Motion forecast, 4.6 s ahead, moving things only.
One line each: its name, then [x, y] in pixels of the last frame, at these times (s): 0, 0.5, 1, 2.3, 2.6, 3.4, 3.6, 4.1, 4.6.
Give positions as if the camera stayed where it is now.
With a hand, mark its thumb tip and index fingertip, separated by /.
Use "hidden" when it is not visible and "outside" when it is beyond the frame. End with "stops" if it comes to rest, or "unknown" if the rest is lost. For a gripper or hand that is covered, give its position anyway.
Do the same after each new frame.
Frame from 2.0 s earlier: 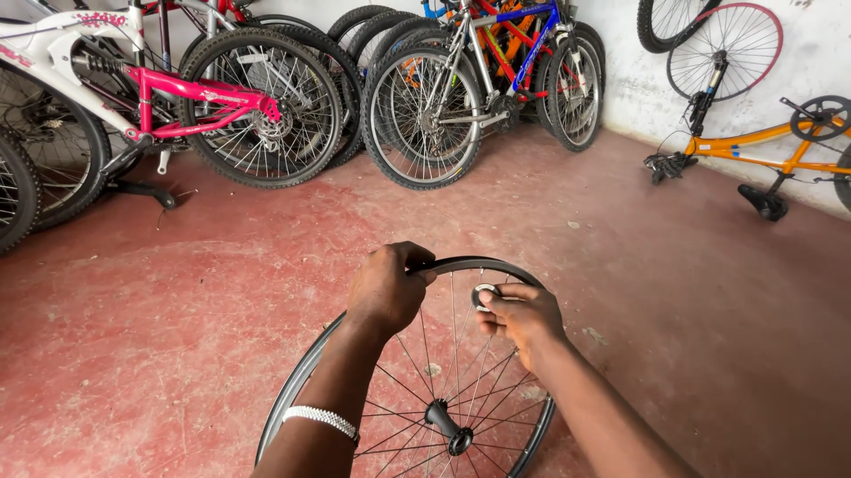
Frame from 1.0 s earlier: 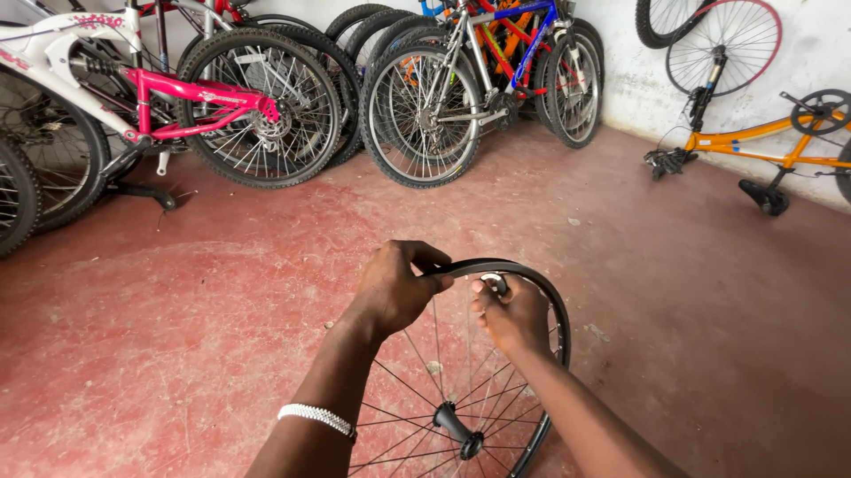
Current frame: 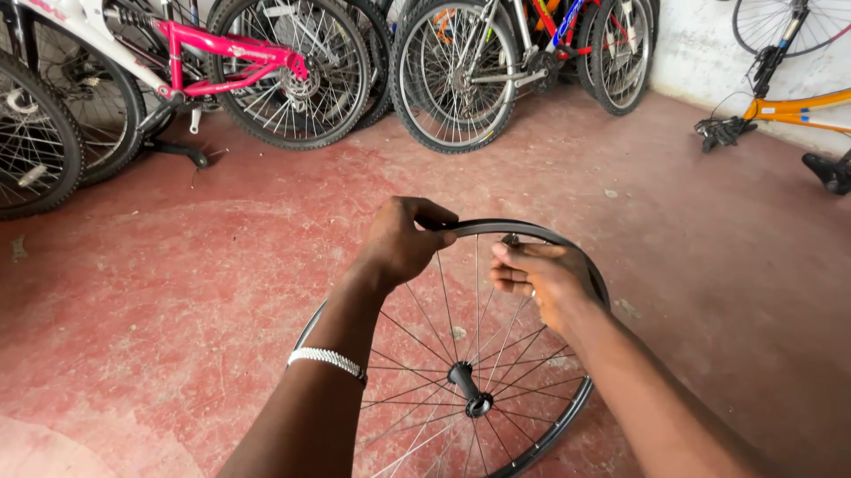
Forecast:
small round metal spoke wrench: [511, 244] [525, 248] [509, 248] [522, 248] [499, 262] [514, 262] [508, 261] [515, 256] [532, 255]
left hand: [451, 241]/[452, 223] [471, 249]/[471, 231] [455, 243]/[453, 227] [467, 243]/[470, 229] [451, 238]/[463, 225] [427, 249]/[443, 229] [418, 250]/[433, 230] [418, 253]/[433, 230] [439, 255]/[452, 229]
right hand: [498, 248]/[503, 256] [512, 248]/[523, 263] [497, 257]/[499, 259] [514, 253]/[531, 262] [497, 261]/[497, 272] [521, 258]/[523, 259] [516, 258]/[517, 253] [497, 259]/[502, 262] [521, 257]/[517, 268]

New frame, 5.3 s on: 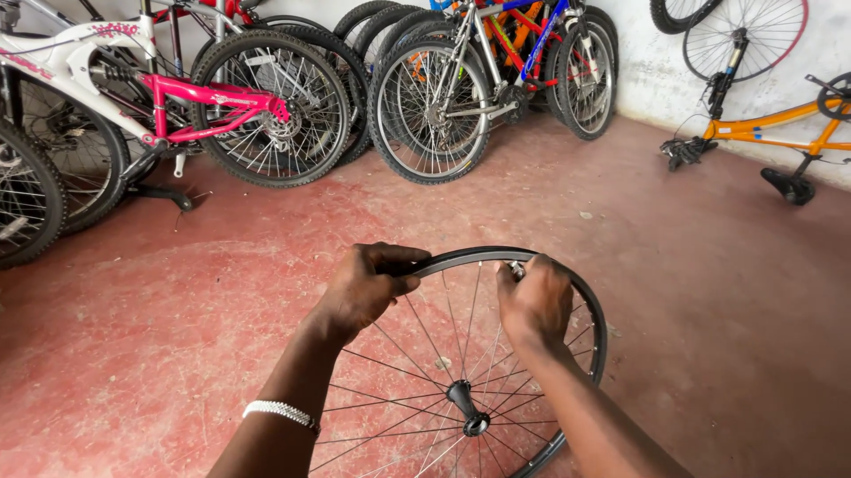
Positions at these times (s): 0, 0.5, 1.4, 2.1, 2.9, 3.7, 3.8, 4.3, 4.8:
bicycle wheel without tire, black hub: [467, 408] [463, 407] [465, 409] [474, 410] [466, 408] [468, 407] [464, 403] [461, 400] [434, 417]
small round metal spoke wrench: [516, 270] [505, 275] [509, 279] [529, 271] [515, 274] [514, 279] [498, 290] [523, 284] [467, 286]
left hand: [418, 284]/[425, 258] [412, 282]/[421, 257] [414, 279]/[424, 254] [438, 285]/[449, 253] [418, 282]/[429, 255] [418, 286]/[429, 260] [412, 281]/[422, 257] [405, 276]/[415, 254] [433, 266]/[445, 257]
right hand: [499, 268]/[523, 281] [516, 277]/[507, 279] [517, 276]/[506, 271] [511, 272]/[536, 282] [509, 282]/[504, 277] [507, 277]/[513, 281] [501, 285]/[505, 290] [532, 283]/[533, 283] [465, 287]/[475, 281]

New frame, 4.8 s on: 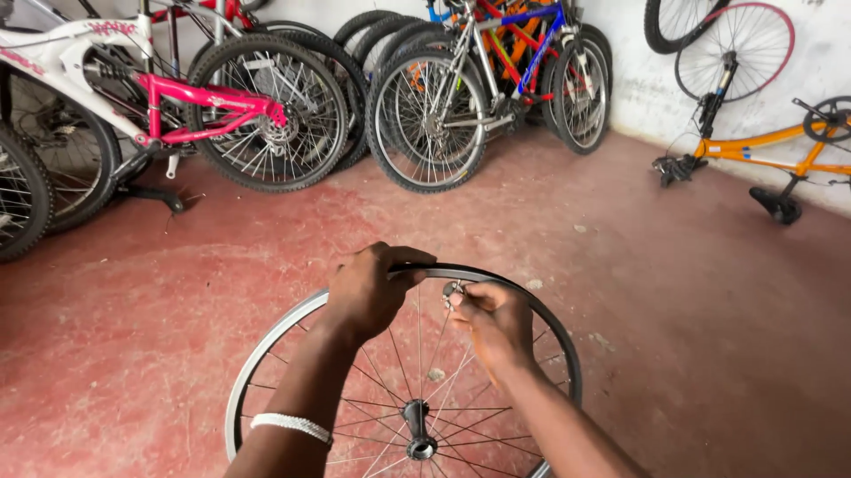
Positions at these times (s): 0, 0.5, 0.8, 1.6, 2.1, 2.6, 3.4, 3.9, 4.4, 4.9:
bicycle wheel without tire, black hub: [418, 429] [424, 430] [439, 436] [434, 434] [443, 432] [435, 428] [428, 428] [430, 430] [435, 433] [428, 407]
small round metal spoke wrench: [455, 295] [462, 292] [490, 295] [477, 292] [476, 303] [475, 313] [492, 298] [493, 297] [511, 299] [477, 278]
left hand: [420, 275]/[432, 266] [422, 277]/[438, 271] [453, 283]/[463, 279] [444, 278]/[453, 273] [471, 277]/[478, 274] [439, 272]/[446, 269] [430, 274]/[438, 270] [429, 276]/[438, 271] [441, 278]/[452, 274] [402, 267]/[413, 257]
right hand: [452, 296]/[463, 291] [459, 299]/[471, 292] [475, 296]/[488, 308] [460, 293]/[486, 304] [492, 287]/[522, 295] [467, 299]/[483, 298] [497, 297]/[513, 299] [489, 294]/[498, 298] [498, 295]/[492, 307] [475, 272]/[464, 269]

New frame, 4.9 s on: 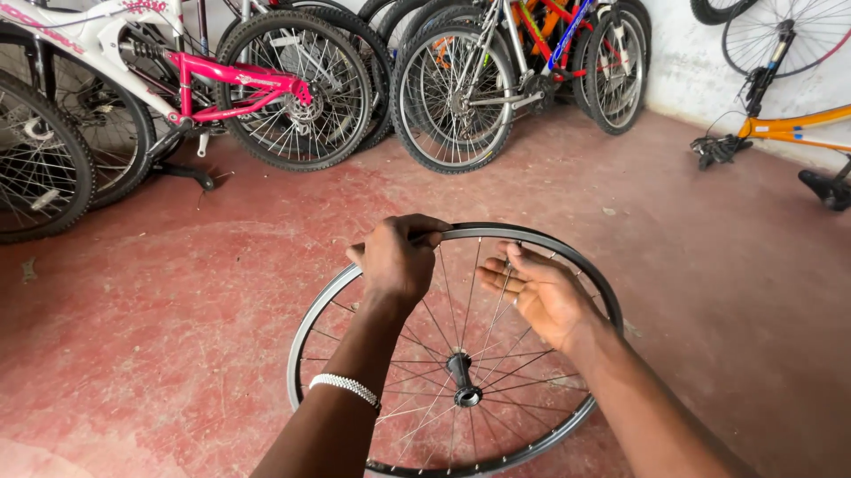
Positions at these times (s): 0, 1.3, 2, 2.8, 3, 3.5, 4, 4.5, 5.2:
bicycle wheel without tire, black hub: [463, 378] [465, 378] [480, 382] [471, 376] stops
small round metal spoke wrench: [513, 254] [512, 254] [516, 253] [521, 252] [530, 254] [523, 271] [518, 300] [538, 271] [550, 264]
left hand: [438, 241]/[449, 232] [430, 247]/[438, 242] [481, 250]/[489, 245] [441, 240]/[450, 234] [452, 241]/[459, 234] [455, 242]/[459, 236] [442, 241]/[446, 235] [457, 232]/[446, 237] [458, 233]/[447, 239]
right hand: [511, 248]/[500, 245] [493, 261]/[509, 255] [546, 259]/[539, 281] [507, 257]/[518, 268] [515, 257]/[535, 270] [509, 265]/[523, 280] [510, 304]/[520, 303] [532, 279]/[537, 268] [543, 272]/[542, 266]

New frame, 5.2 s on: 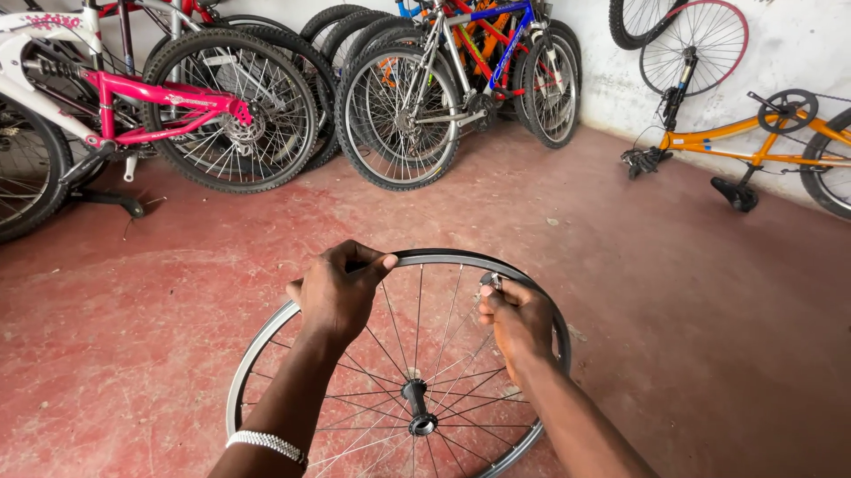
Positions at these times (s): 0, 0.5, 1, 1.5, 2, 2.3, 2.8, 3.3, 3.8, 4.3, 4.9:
bicycle wheel without tire, black hub: [418, 406] [423, 408] [428, 410] [426, 405] [427, 403] [428, 408] [432, 407] [430, 406] [439, 414] [442, 418] [429, 410]
small round metal spoke wrench: [492, 284] [495, 285] [508, 287] [496, 286] [504, 281] [512, 283] [504, 280] [494, 277] [524, 283] [511, 281] [494, 278]
left hand: [397, 261]/[387, 268] [401, 265]/[391, 269] [416, 265]/[405, 268] [407, 260]/[397, 267] [411, 257]/[401, 261] [421, 266]/[414, 267] [406, 267]/[399, 268] [398, 265]/[391, 269] [425, 268]/[417, 272] [429, 272]/[420, 275] [395, 269]/[387, 269]
right hand: [485, 293]/[485, 287] [482, 295]/[490, 285] [492, 287]/[495, 291] [502, 287]/[511, 290] [486, 277]/[494, 297] [502, 283]/[502, 304] [471, 272]/[486, 285] [471, 278]/[487, 294] [512, 287]/[523, 300] [527, 288]/[528, 298] [474, 271]/[495, 295]

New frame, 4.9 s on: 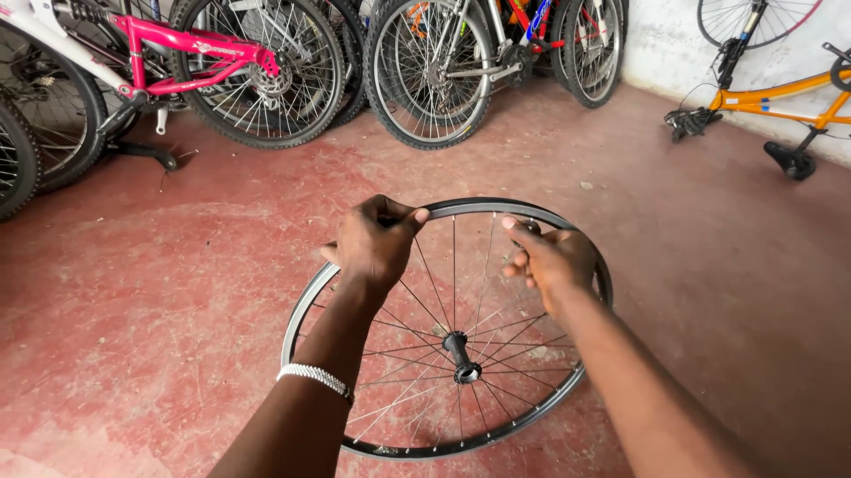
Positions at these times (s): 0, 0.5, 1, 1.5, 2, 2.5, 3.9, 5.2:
bicycle wheel without tire, black hub: [460, 357] [463, 356] [461, 352] [462, 351] [457, 349] [448, 353] [449, 361] [476, 363]
small round metal spoke wrench: [528, 231] [520, 244] [512, 267] [538, 256] [532, 255] [514, 238] [474, 235] [498, 232]
left hand: [428, 217]/[419, 217] [431, 217]/[424, 218] [426, 214]/[417, 216] [420, 210]/[411, 215] [416, 209]/[407, 214] [435, 219]/[431, 186] [449, 217]/[460, 208] [477, 223]/[490, 211]
right hand: [507, 223]/[529, 249] [514, 249]/[511, 263] [515, 268]/[507, 277] [541, 254]/[544, 254] [544, 240]/[536, 236] [522, 234]/[527, 231] [479, 249]/[477, 226] [482, 235]/[479, 251]

